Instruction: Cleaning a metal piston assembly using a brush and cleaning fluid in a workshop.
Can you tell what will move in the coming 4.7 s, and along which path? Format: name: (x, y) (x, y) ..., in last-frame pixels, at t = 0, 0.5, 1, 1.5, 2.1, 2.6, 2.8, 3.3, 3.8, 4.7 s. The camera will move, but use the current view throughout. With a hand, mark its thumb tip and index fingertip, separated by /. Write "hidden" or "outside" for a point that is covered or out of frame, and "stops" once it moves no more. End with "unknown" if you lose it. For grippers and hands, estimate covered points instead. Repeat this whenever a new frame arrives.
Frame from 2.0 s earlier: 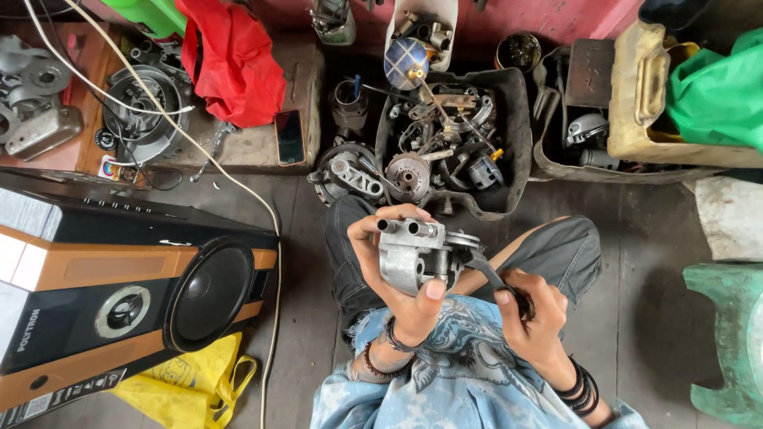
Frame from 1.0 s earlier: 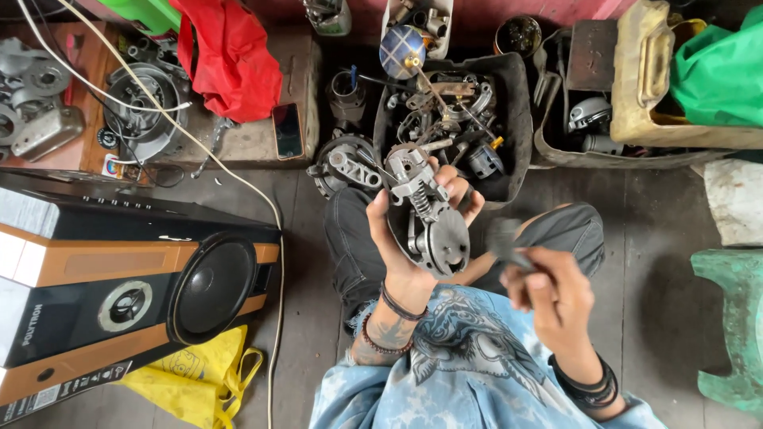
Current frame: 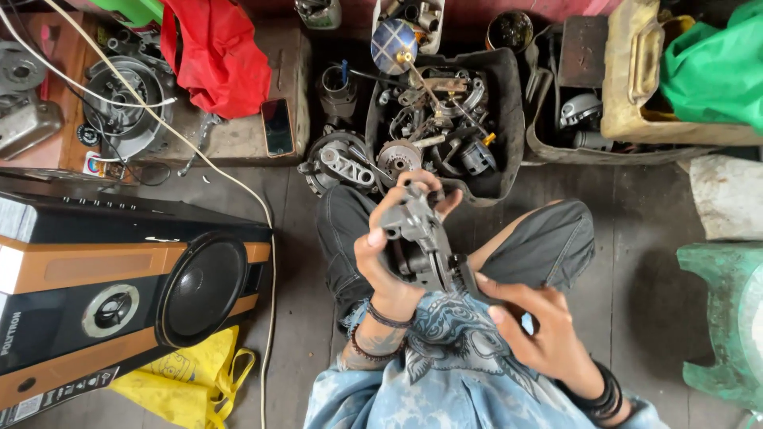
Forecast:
silver metal assembly with spring and disc: (420, 242) (421, 237) (425, 236) (435, 222) (457, 216) (465, 228) (467, 246) (466, 272) (468, 283) (476, 286)
black bristle brush: (486, 294) (476, 320) (495, 283) (485, 278) (513, 266) (578, 275) (528, 314) (553, 267) (561, 290) (553, 278)
left hand: (388, 236)/(431, 209) (375, 210)/(426, 173) (379, 209)/(424, 169) (424, 230)/(408, 164) (430, 212)/(441, 154) (420, 226)/(465, 173) (442, 247)/(466, 189) (459, 296)/(461, 255) (454, 287)/(459, 262) (445, 270)/(464, 261)
right hand: (496, 306)/(486, 284) (484, 331)/(471, 314) (496, 296)/(492, 279) (492, 287)/(489, 274) (528, 271)/(527, 263) (485, 307)/(539, 223) (478, 303)/(505, 253) (505, 339)/(492, 253) (482, 355)/(488, 279) (492, 352)/(500, 278)

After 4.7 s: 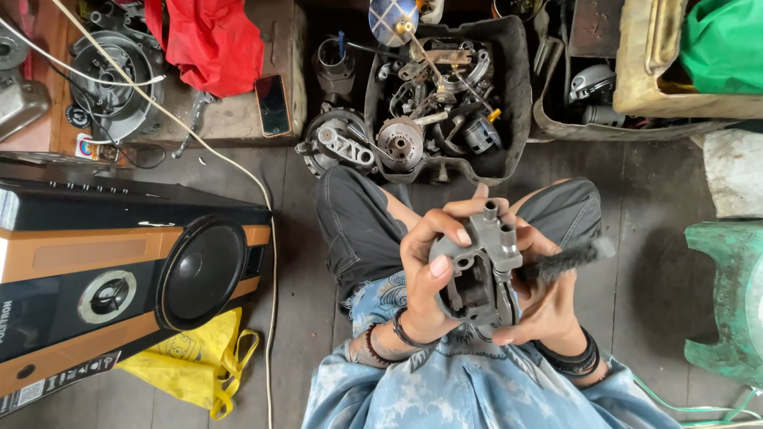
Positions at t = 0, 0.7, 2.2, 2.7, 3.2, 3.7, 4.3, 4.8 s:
silver metal assembly with spring and disc: (477, 272) (480, 270) (433, 181) (471, 207) (487, 230) (479, 231) (442, 222) (455, 232)
black bristle brush: (558, 262) (569, 269) (518, 244) (496, 251) (503, 260) (499, 264) (469, 264) (478, 257)
left hand: (443, 257)/(464, 246) (451, 249)/(472, 247) (378, 160)/(417, 137) (458, 214)/(461, 162) (474, 236)/(480, 186) (466, 236)/(469, 193) (436, 228)/(438, 184) (450, 244)/(447, 197)
right hand: (492, 338)/(501, 262) (489, 341)/(506, 233) (527, 267)/(539, 239) (501, 268)/(494, 242) (516, 275)/(512, 249) (504, 289)/(497, 266) (484, 291)/(474, 266) (493, 285)/(482, 259)

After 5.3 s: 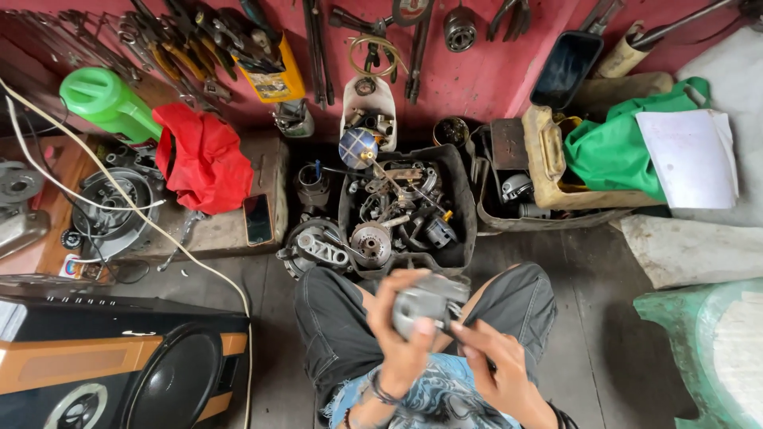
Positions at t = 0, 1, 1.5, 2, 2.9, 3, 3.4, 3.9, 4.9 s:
silver metal assembly with spring and disc: (429, 306) (427, 284) (450, 308) (450, 309) (440, 299) (443, 301) (440, 301) (443, 313) (457, 307)
black bristle brush: (459, 334) (500, 295) (562, 291) (527, 304) (509, 356) (529, 351) (483, 350) (527, 295) (515, 312)
left hand: (424, 318)/(416, 277) (470, 315)/(413, 236) (472, 311)/(442, 273) (473, 311)/(451, 282) (451, 304)/(453, 305) (459, 311)/(462, 309) (447, 302)/(442, 295) (461, 325)/(447, 305) (435, 275)/(463, 257)
right hand: (465, 349)/(451, 330) (510, 306)/(506, 289) (539, 273)/(534, 280) (517, 308)/(518, 298) (498, 360)/(499, 339) (515, 356)/(525, 339) (479, 357)/(479, 342) (524, 302)/(526, 296) (508, 315)/(515, 303)

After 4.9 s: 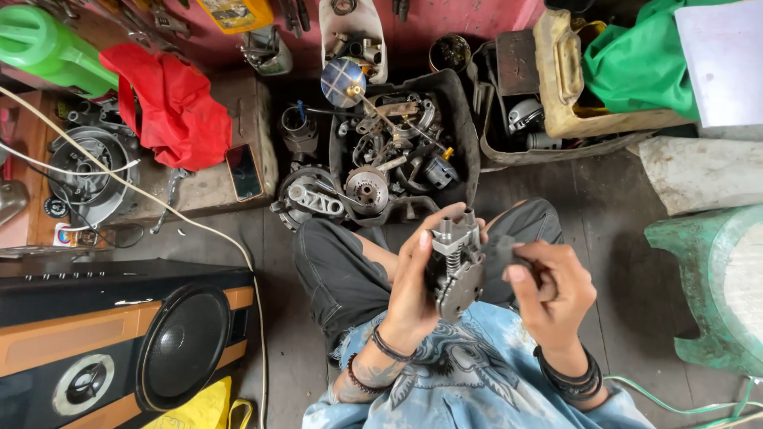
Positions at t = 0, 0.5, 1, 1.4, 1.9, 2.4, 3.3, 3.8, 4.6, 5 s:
silver metal assembly with spring and disc: (454, 265) (443, 261) (425, 261) (420, 262) (405, 259) (401, 262) (422, 274) (431, 277) (379, 244) (391, 232)
black bristle brush: (520, 265) (487, 284) (461, 298) (459, 298) (451, 307) (469, 290) (477, 281) (477, 281) (448, 331) (445, 300)
left hand: (429, 232)/(461, 208) (425, 244)/(447, 219) (408, 241)/(433, 218) (398, 245)/(424, 220) (372, 234)/(400, 205) (381, 234)/(406, 211) (400, 242)/(433, 229) (405, 238)/(440, 228) (347, 229)/(374, 199) (376, 235)/(372, 197)
right hand: (511, 268)/(520, 255) (484, 283)/(488, 279) (469, 296)/(473, 294) (470, 295)/(470, 295) (455, 305)/(459, 303) (468, 297)/(474, 290) (476, 290)/(482, 277) (474, 293)/(481, 281) (443, 334)/(452, 326) (444, 310)/(458, 298)

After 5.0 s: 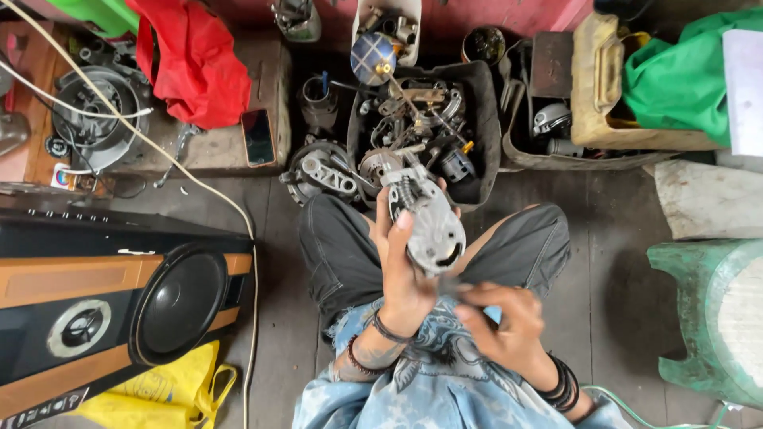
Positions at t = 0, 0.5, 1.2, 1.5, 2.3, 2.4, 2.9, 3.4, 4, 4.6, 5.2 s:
silver metal assembly with spring and disc: (423, 217) (452, 229) (439, 220) (451, 225) (438, 241) (436, 241) (446, 257) (436, 250) (445, 258) (428, 254) (443, 252)
black bristle brush: (463, 294) (531, 259) (487, 265) (504, 267) (495, 292) (488, 288) (517, 270) (483, 313) (520, 264) (489, 297) (508, 257)
left hand: (409, 218)/(408, 180) (421, 238)/(430, 176) (387, 210)/(466, 196) (388, 215)/(465, 196) (392, 253)/(432, 198) (387, 250)/(430, 198) (396, 260)/(441, 204) (384, 250)/(447, 205) (393, 262)/(446, 211) (387, 278)/(422, 199) (388, 249)/(440, 212)
right hand: (460, 303)/(476, 294) (522, 263)/(534, 258) (485, 268)/(499, 265) (492, 272)/(502, 267) (485, 287)/(487, 274) (481, 286)/(481, 276) (501, 270)/(507, 256) (486, 308)/(489, 296) (508, 270)/(519, 255) (486, 305)/(496, 280) (504, 272)/(510, 251)

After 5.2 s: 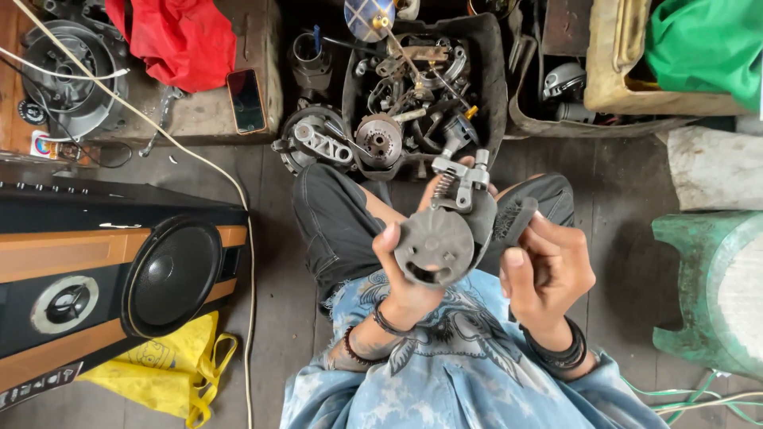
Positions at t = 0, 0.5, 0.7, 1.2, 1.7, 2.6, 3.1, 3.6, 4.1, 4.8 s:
silver metal assembly with spring and disc: (446, 226) (466, 226) (489, 233) (441, 214) (424, 206) (448, 233) (441, 229) (453, 253) (475, 272) (479, 285)
black bristle brush: (515, 232) (521, 239) (544, 234) (496, 250) (474, 259) (509, 241) (488, 263) (527, 264) (571, 246) (575, 263)
left hand: (386, 223)/(445, 182) (416, 206)/(452, 184) (440, 224)/(472, 187) (420, 225)/(439, 185) (407, 223)/(425, 173) (460, 264)/(456, 201) (435, 250)/(435, 190) (457, 283)/(472, 222) (471, 285)/(482, 235) (476, 291)/(494, 252)
right hand: (510, 248)/(518, 225) (514, 264)/(508, 217) (490, 291)/(507, 222) (517, 270)/(509, 204) (476, 263)/(485, 244) (503, 249)/(507, 232) (488, 265)/(484, 258) (496, 295)/(503, 266) (535, 264)/(538, 250) (538, 284)/(539, 270)

